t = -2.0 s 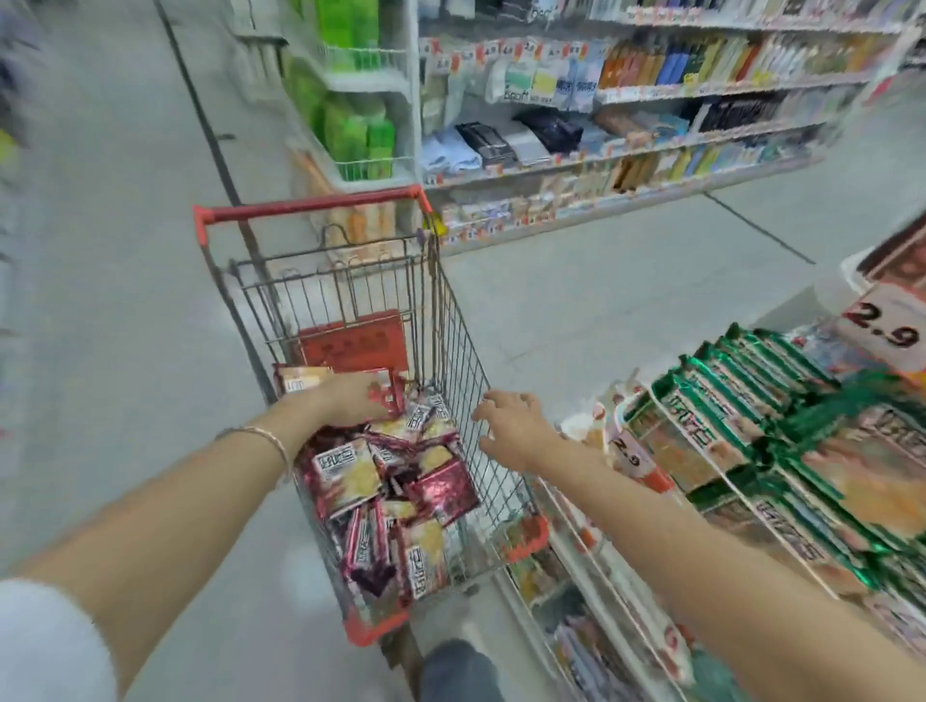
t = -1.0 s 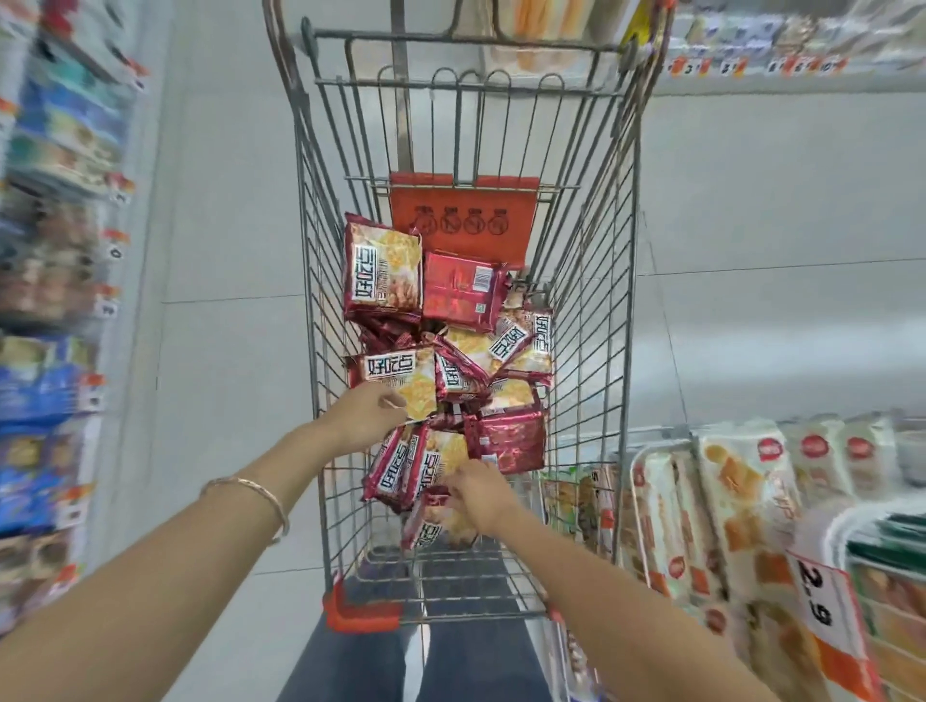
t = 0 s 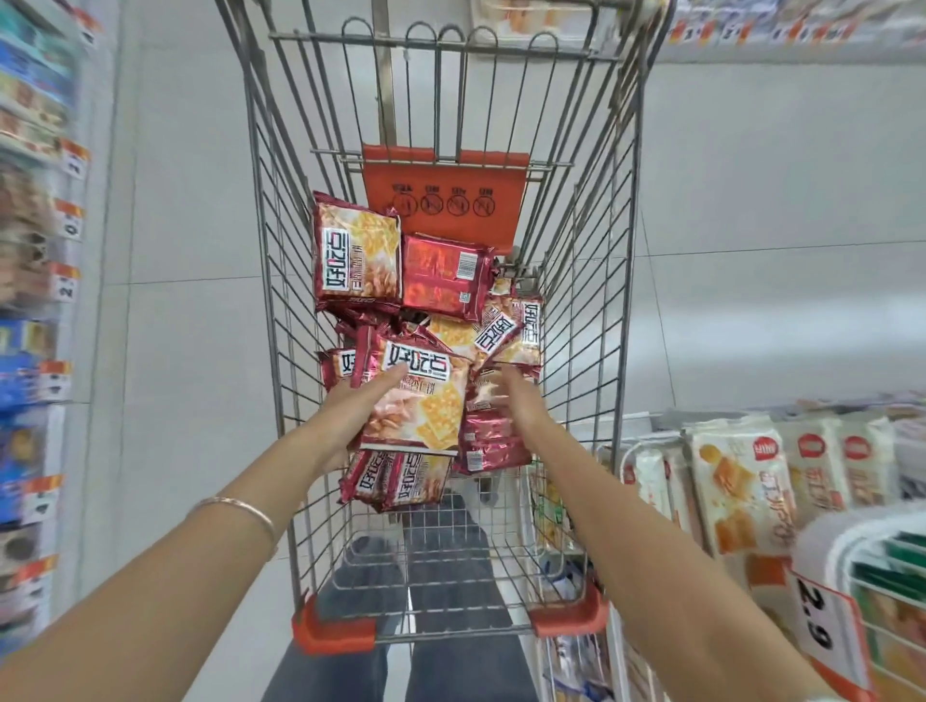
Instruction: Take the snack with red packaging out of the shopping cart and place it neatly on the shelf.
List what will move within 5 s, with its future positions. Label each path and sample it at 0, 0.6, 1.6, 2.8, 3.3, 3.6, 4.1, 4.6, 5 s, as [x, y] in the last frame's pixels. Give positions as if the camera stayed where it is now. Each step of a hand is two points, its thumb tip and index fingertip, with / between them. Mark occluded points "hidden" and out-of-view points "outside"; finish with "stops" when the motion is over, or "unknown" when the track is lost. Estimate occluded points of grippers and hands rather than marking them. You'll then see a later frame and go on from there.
red cracker packet: [415, 395] [389, 385] [295, 379] hidden hidden hidden hidden hidden hidden
red cracker packet: [495, 440] [485, 435] [453, 344] hidden hidden hidden hidden hidden hidden
left hand: [413, 360]/[380, 375] [350, 333]/[384, 374] [279, 270]/[371, 353] unknown
right hand: [486, 369]/[479, 387] [502, 465]/[505, 428] [467, 289]/[485, 240] unknown

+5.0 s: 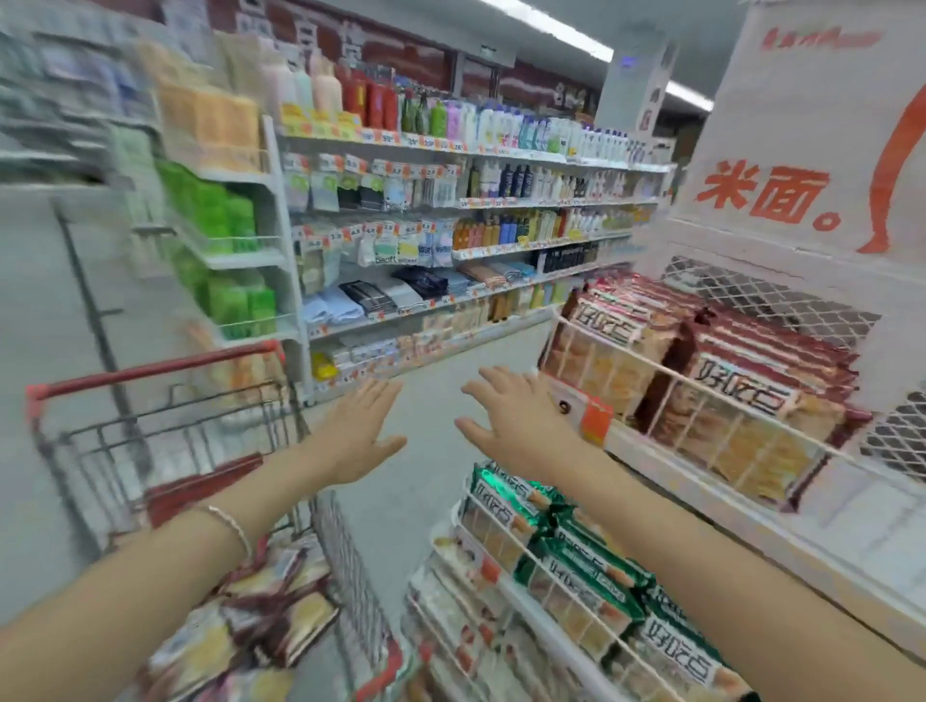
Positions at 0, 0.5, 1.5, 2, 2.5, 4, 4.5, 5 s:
red cracker packet: hidden [180, 549] [214, 556] [210, 541] [202, 562] [169, 598] [179, 572] [320, 452]
red cracker packet: hidden hidden hidden hidden [214, 523] [243, 530] [201, 517] [319, 396]
left hand: [406, 434]/[396, 377] [191, 628]/[181, 600] [172, 617]/[166, 620] [199, 542]/[186, 564] [194, 573]/[197, 585] [138, 608]/[120, 623] [117, 539]/[156, 557] [306, 378]/[308, 403]
right hand: [459, 416]/[465, 385] [266, 640]/[286, 627] [213, 566]/[260, 550] [194, 537]/[221, 538] [208, 536]/[229, 521] [241, 516]/[246, 502] [200, 494]/[247, 489] [309, 378]/[372, 361]

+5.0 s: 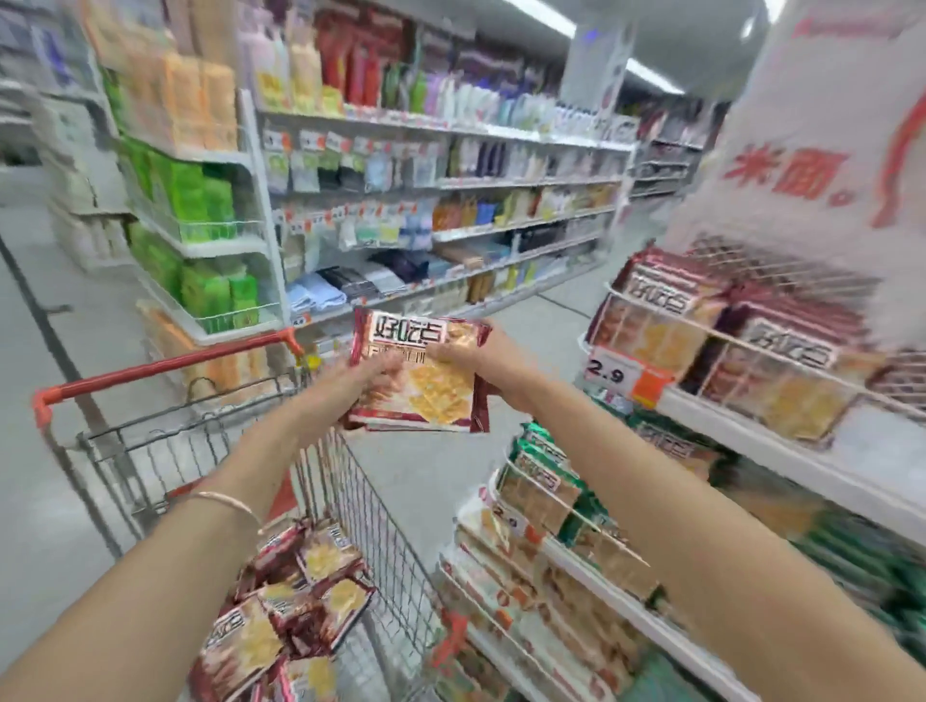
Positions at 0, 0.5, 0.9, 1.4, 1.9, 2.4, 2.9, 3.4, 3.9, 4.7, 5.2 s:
red cracker packet: [421, 371] outside outside [890, 402] [878, 398] stops
red cracker packet: [293, 586] [293, 586] [293, 586] [293, 586] [293, 586] [293, 586] [293, 586] [293, 586] [284, 600] [277, 571] [235, 674]
left hand: [411, 353]/[404, 378] outside/[904, 263] outside [879, 401]/outside [869, 403]/outside outside/[901, 271] [511, 317]/[497, 319] [256, 496]/[252, 499] [187, 603]/[196, 603] [239, 543]/[193, 558] [224, 622]/[211, 644]
right hand: [417, 354]/[453, 336] outside outside outside outside outside [614, 287]/[600, 247] [380, 471]/[369, 461] [295, 569]/[280, 568] [267, 517]/[276, 505] [306, 609]/[330, 626]

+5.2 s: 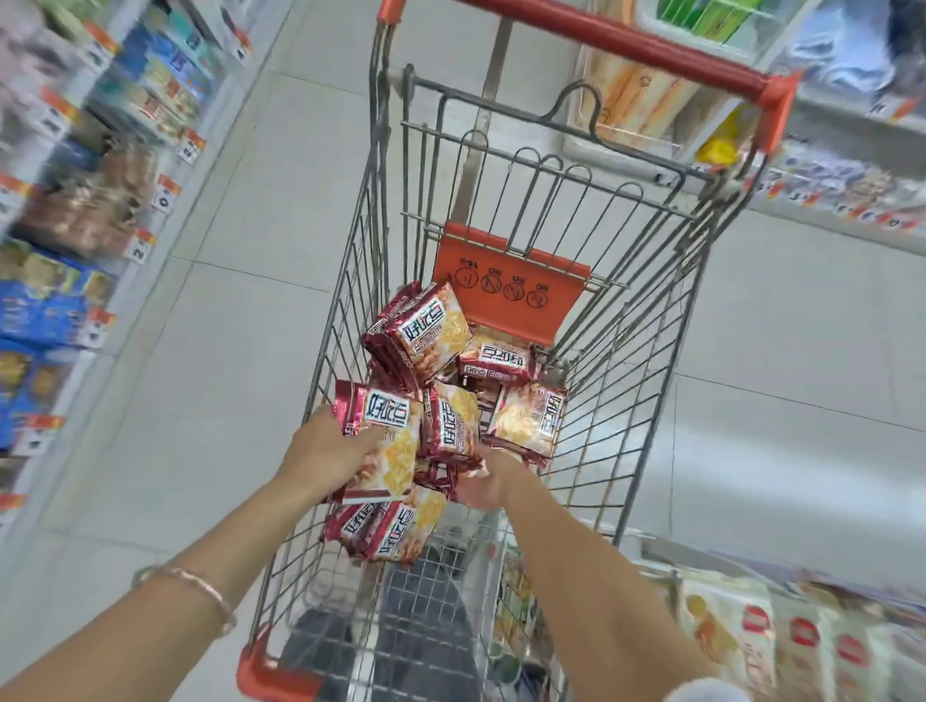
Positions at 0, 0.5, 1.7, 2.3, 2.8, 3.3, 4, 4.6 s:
red cracker packet: [451, 423] [472, 415] hidden hidden hidden hidden hidden hidden
right hand: [463, 454]/[470, 484] [488, 443]/[489, 438] unknown

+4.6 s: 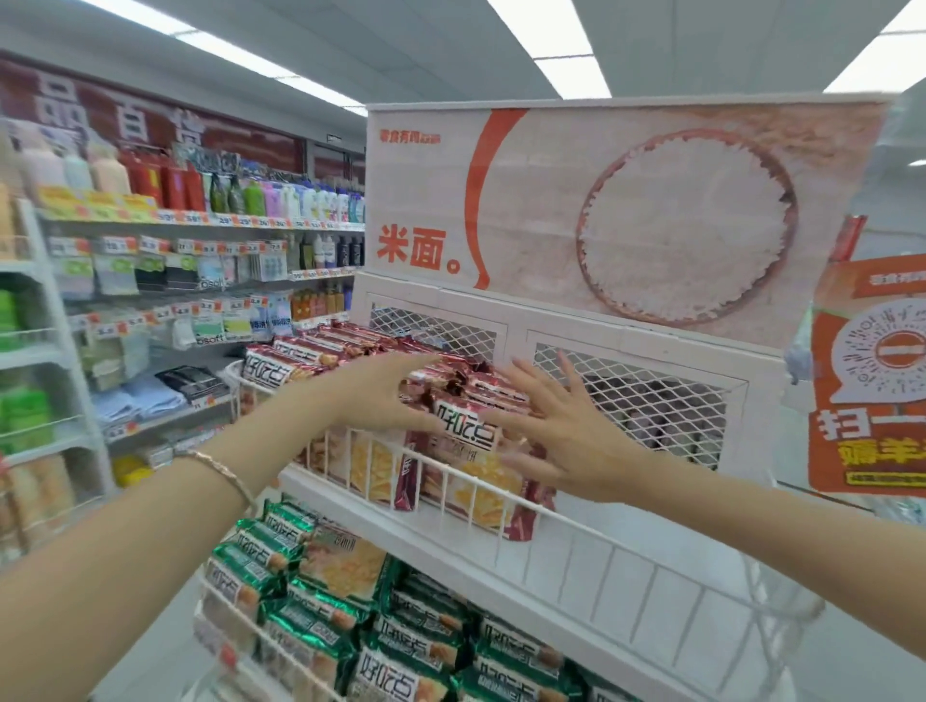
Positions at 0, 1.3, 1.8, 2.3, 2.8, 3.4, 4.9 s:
red cracker packet: outside outside outside outside outside outside [258, 443]
red cracker packet: hidden hidden hidden outside outside outside [254, 364]
left hand: [449, 428]/[447, 352] outside outside outside outside outside [250, 337]/[258, 359]
right hand: [498, 453]/[471, 411] outside outside outside outside outside [256, 343]/[313, 367]

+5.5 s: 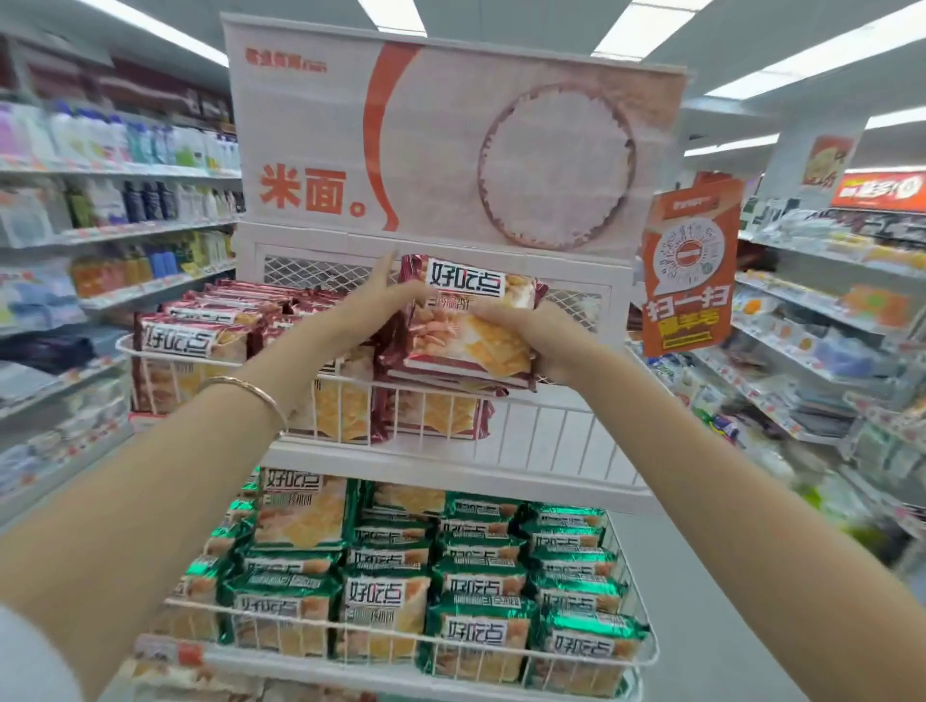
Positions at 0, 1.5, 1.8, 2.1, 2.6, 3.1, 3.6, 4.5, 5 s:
red cracker packet: [449, 378] [449, 409] [449, 409] [449, 409] [449, 409] [449, 409] hidden hidden hidden
red cracker packet: [470, 318] [603, 333] [560, 356] [566, 357] [564, 352] [559, 372] hidden hidden hidden
left hand: [453, 288]/[413, 254] [530, 326]/[516, 272] [528, 357]/[523, 312] [519, 373]/[554, 302] [531, 361]/[549, 301] [339, 315]/[318, 290] outside outside outside
right hand: [472, 317]/[477, 325] [589, 323]/[587, 316] [557, 362]/[553, 348] [581, 370]/[557, 343] [573, 377]/[550, 355] [421, 314]/[414, 311] outside outside outside

